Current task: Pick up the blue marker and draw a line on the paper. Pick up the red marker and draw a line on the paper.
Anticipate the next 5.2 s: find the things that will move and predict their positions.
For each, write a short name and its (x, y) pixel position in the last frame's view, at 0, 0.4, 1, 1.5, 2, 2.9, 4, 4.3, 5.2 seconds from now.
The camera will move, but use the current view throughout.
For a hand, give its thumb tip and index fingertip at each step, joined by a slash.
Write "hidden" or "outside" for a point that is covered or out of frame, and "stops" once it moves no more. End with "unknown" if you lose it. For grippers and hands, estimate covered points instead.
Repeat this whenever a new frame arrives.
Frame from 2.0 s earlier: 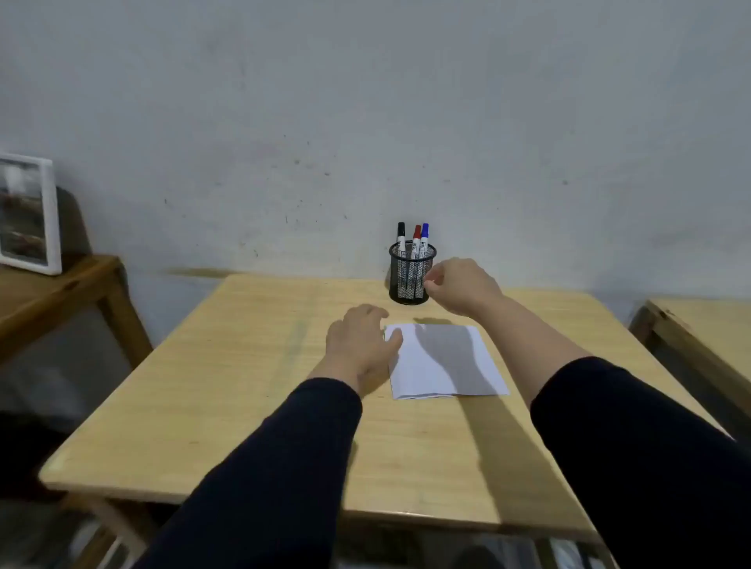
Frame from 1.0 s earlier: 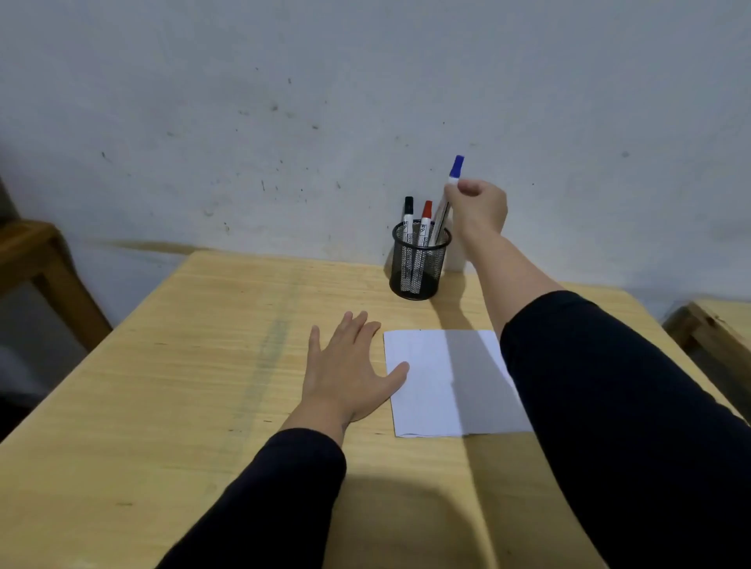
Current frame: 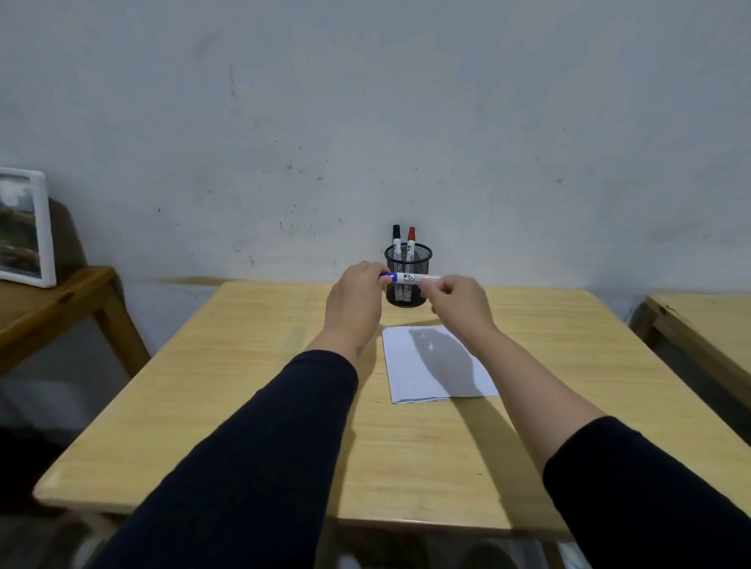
blue marker: (419, 278) (448, 279) (440, 292) (408, 294) (409, 298) (429, 290) (448, 273) (425, 264) (418, 242)
blue marker cap: (388, 276) (400, 294) (371, 330) (370, 334) (370, 334) hidden (405, 296) (388, 287) (422, 219)
left hand: (382, 270)/(384, 275) (383, 292)/(391, 302) (377, 327)/(365, 324) (388, 341)/(356, 313) (389, 341)/(356, 313) (379, 330)/(383, 309) (409, 303)/(409, 294) (391, 292)/(389, 284) (371, 332)/(363, 312)
right hand: (426, 278)/(427, 299) (431, 278)/(421, 290) (406, 294)/(413, 304) (383, 294)/(392, 314) (388, 303)/(391, 317) (420, 279)/(402, 303) (432, 272)/(422, 291) (414, 256)/(418, 291) (422, 233)/(424, 235)

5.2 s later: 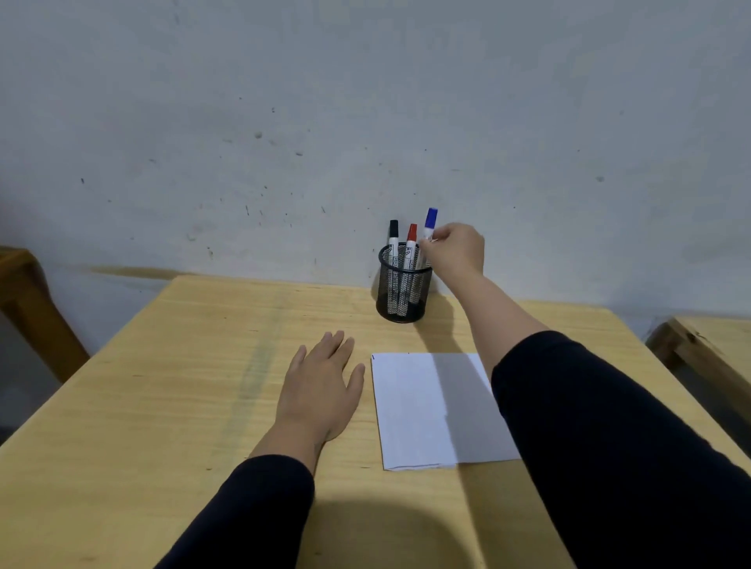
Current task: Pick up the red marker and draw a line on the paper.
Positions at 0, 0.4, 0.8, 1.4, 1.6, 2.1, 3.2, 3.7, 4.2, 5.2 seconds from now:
blue marker: (424, 249) (420, 256) (413, 260) stops
red marker: (407, 269) (407, 269) (407, 267) (421, 204) (445, 199) (421, 319) (462, 296) (430, 315) (419, 329) (432, 326)
blue marker cap: (431, 218) (422, 228) (415, 226) stops
red marker cap: (412, 232) (412, 232) (411, 232) (423, 162) (438, 148) (394, 296) hidden (360, 360) stops
left hand: (357, 358)/(348, 330) (358, 359)/(348, 329) (358, 359)/(348, 328) (359, 361)/(349, 330) (358, 358)/(346, 328) (387, 294)/(398, 282) (346, 343)/(366, 349) (375, 353)/(356, 338) (384, 374)/(346, 328) (385, 373)/(347, 327)
right hand: (427, 234)/(429, 236) (426, 245)/(433, 239) (418, 247)/(419, 247) (427, 192)/(427, 180) (443, 186)/(440, 167) (413, 309)/(401, 304) (442, 288)/(423, 302) (395, 315)/(401, 322) (384, 318)/(393, 343) (404, 316)/(398, 332)

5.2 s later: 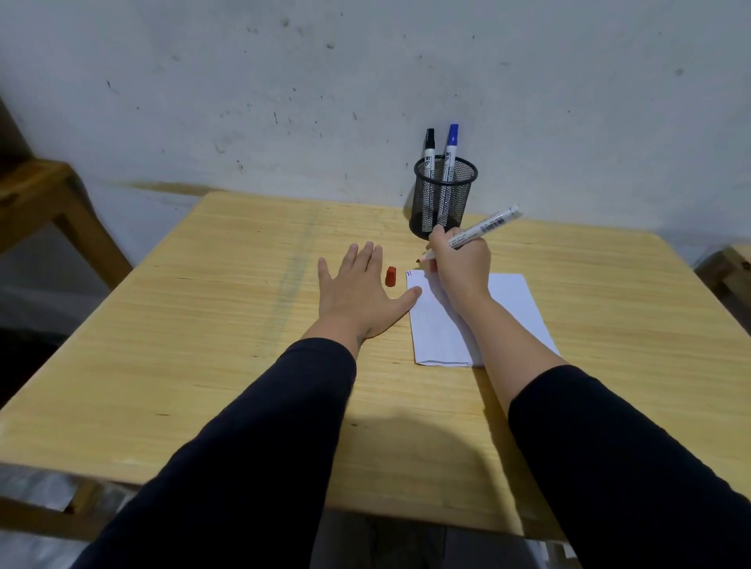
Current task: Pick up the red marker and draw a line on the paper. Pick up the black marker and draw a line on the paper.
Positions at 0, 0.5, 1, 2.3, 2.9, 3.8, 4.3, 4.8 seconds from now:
red marker: (469, 233) (486, 238) (519, 165) (499, 106) (405, 160) (473, 128) (462, 167) (467, 171)
red marker cap: (391, 277) (388, 276) (423, 201) (487, 69) (366, 155) (486, 87) (476, 132) (481, 142)
left hand: (416, 285)/(379, 243) (386, 270)/(392, 264) (419, 210)/(419, 200) (390, 267)/(375, 243) stops
right hand: (438, 229)/(431, 245) (462, 222)/(438, 246) (494, 157)/(468, 186) (488, 92)/(487, 78) (424, 164)/(426, 147) (468, 130)/(473, 130) (460, 146)/(477, 117) (446, 161)/(447, 162)

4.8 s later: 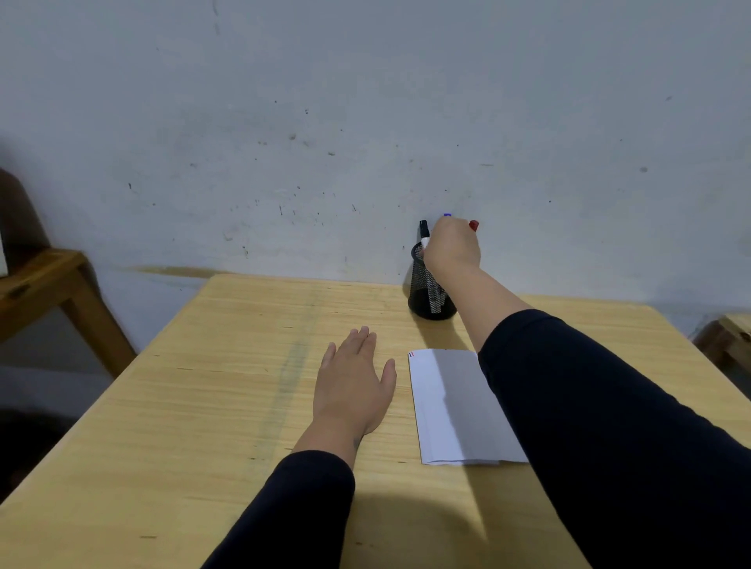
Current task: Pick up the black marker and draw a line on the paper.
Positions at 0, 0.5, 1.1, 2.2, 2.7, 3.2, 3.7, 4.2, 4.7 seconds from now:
black marker: (428, 258) (452, 195) (493, 329) (510, 328) (468, 332) (461, 336) (457, 335) (497, 335) (548, 314)
black marker cap: (424, 229) (433, 145) (428, 296) hidden (392, 366) (392, 366) (392, 366) (394, 364) (412, 308)
left hand: (389, 354)/(370, 323) (388, 351)/(371, 320) (417, 286)/(424, 285) (380, 366)/(382, 365) (425, 371)/(374, 328) (422, 372)/(373, 327) (424, 372)/(374, 327) (405, 357)/(410, 334) (419, 314)/(415, 301)
right hand: (440, 245)/(441, 249) (439, 172)/(436, 166) (470, 296)/(467, 285) (466, 301)/(453, 317) (425, 316)/(423, 320) (433, 319)/(437, 341) (428, 324)/(432, 340) (468, 300)/(448, 326) (487, 276)/(472, 301)

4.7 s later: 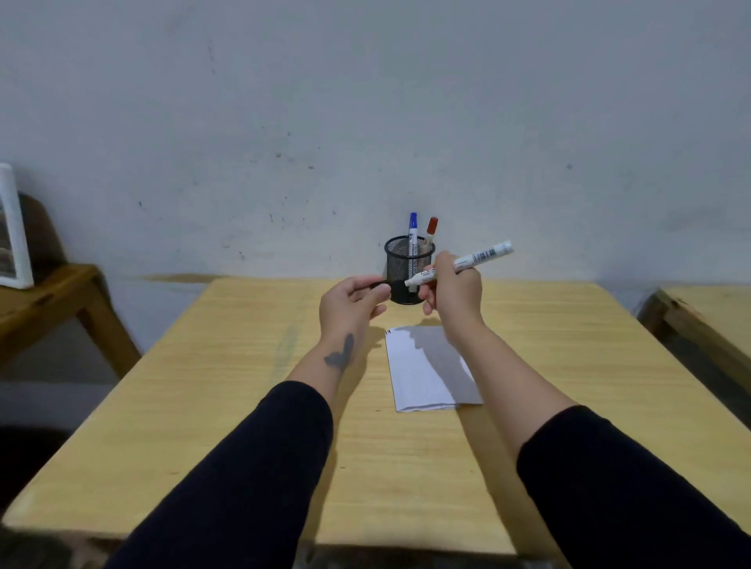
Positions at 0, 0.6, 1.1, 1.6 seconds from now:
black marker: (459, 264) (463, 274) (418, 283) (439, 201)
black marker cap: (380, 285) (410, 294) (392, 279) (453, 165)
left hand: (387, 290)/(383, 280) (413, 293)/(413, 288) (393, 279)/(395, 274) (403, 356)/(367, 323)
right hand: (440, 256)/(428, 276) (443, 273)/(429, 287) (418, 285)/(410, 268) (444, 185)/(451, 176)

